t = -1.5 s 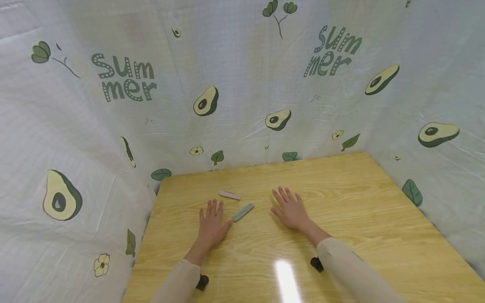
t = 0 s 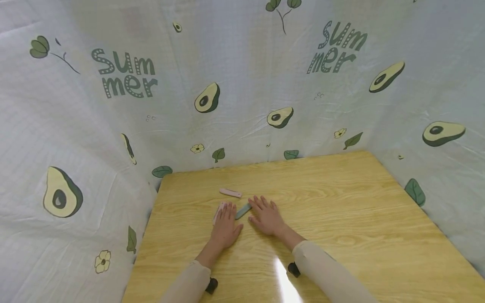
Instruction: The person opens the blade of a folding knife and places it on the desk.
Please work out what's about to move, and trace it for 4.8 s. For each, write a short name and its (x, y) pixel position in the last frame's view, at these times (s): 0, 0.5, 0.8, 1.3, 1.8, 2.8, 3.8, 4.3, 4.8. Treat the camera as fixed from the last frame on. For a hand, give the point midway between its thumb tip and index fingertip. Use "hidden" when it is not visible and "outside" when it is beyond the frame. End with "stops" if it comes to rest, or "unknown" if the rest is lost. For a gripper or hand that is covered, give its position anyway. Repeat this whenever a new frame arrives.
green folding knife: (243, 211) (243, 211) (243, 211) (243, 211) (243, 214) (247, 219) (251, 217) stops
right hand: (250, 211) (250, 212) (250, 213) (250, 214) (252, 216) (255, 221) (259, 218) stops

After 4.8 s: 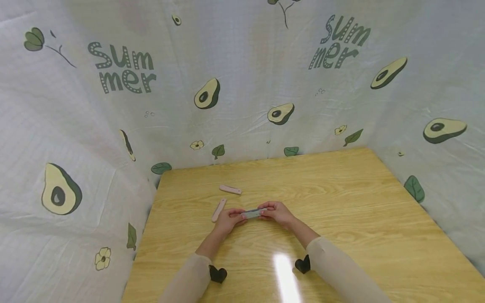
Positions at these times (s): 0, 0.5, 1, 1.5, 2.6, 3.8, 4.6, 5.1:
green folding knife: (253, 214) (255, 215) (257, 217) (257, 217) (262, 225) (259, 212) (258, 201) (259, 199)
left hand: (246, 217) (250, 216) (251, 219) (252, 220) (251, 225) (244, 212) (239, 206) (241, 201)
right hand: (261, 214) (257, 215) (256, 216) (256, 214) (261, 213) (280, 201) stops

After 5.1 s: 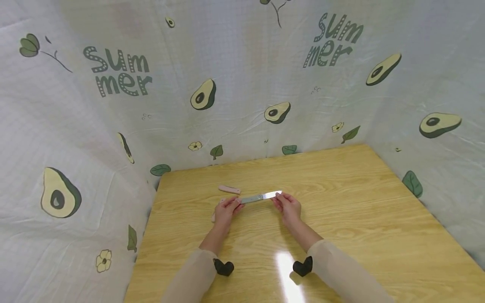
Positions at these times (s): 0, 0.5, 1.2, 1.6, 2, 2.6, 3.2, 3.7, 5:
left hand: (239, 201) (240, 196) (241, 197) (240, 200) (240, 200) (238, 200) (237, 200) (236, 202) (204, 219)
right hand: (280, 196) (279, 193) (281, 195) (278, 195) (280, 194) (280, 194) (279, 194) (281, 195) (229, 202)

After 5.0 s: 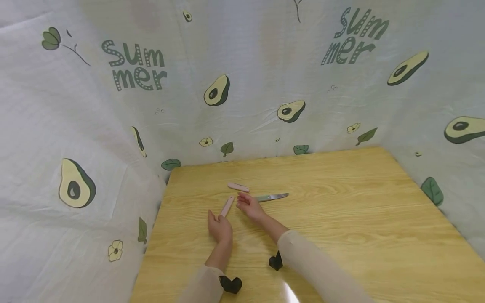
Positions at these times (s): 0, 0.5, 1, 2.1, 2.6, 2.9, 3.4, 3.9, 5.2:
pink folding knife: (227, 207) (227, 207) (227, 207) (231, 210) (231, 212) (233, 210) (241, 210) (253, 213) (263, 218)
left hand: (214, 215) (218, 215) (218, 214) (218, 216) (218, 215) (222, 212) (233, 210) (247, 213) (259, 218)
right hand: (239, 201) (233, 201) (233, 199) (236, 204) (234, 209) (237, 206) (245, 207) (256, 211) (264, 216)

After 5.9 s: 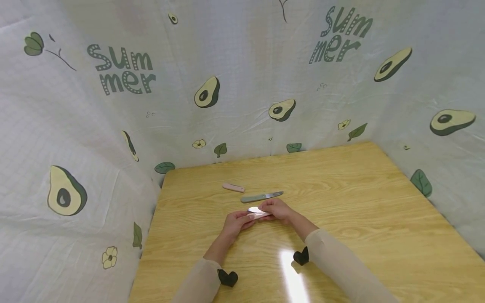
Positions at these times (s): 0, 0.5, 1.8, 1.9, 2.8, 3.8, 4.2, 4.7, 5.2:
pink folding knife: (258, 215) (261, 217) (257, 212) (258, 210) (260, 207) (263, 200) stops
left hand: (254, 217) (252, 219) (244, 215) (243, 213) (246, 211) (243, 204) stops
right hand: (260, 212) (269, 206) (280, 200) (281, 201) (286, 201) (292, 194) stops

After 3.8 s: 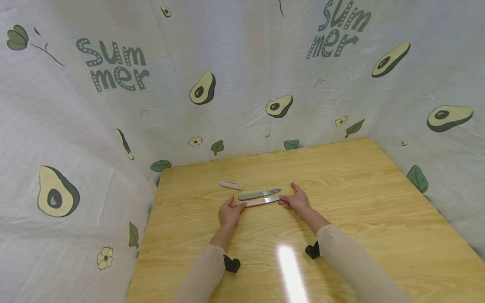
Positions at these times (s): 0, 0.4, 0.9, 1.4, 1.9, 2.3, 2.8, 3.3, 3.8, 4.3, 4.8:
left hand: (240, 202) (239, 201) (239, 201) (238, 201) (238, 201) (232, 201) (226, 193) stops
right hand: (289, 191) (289, 190) (289, 190) (289, 191) (289, 191) (283, 186) (251, 179) (238, 179) (230, 182) (228, 185) (229, 186)

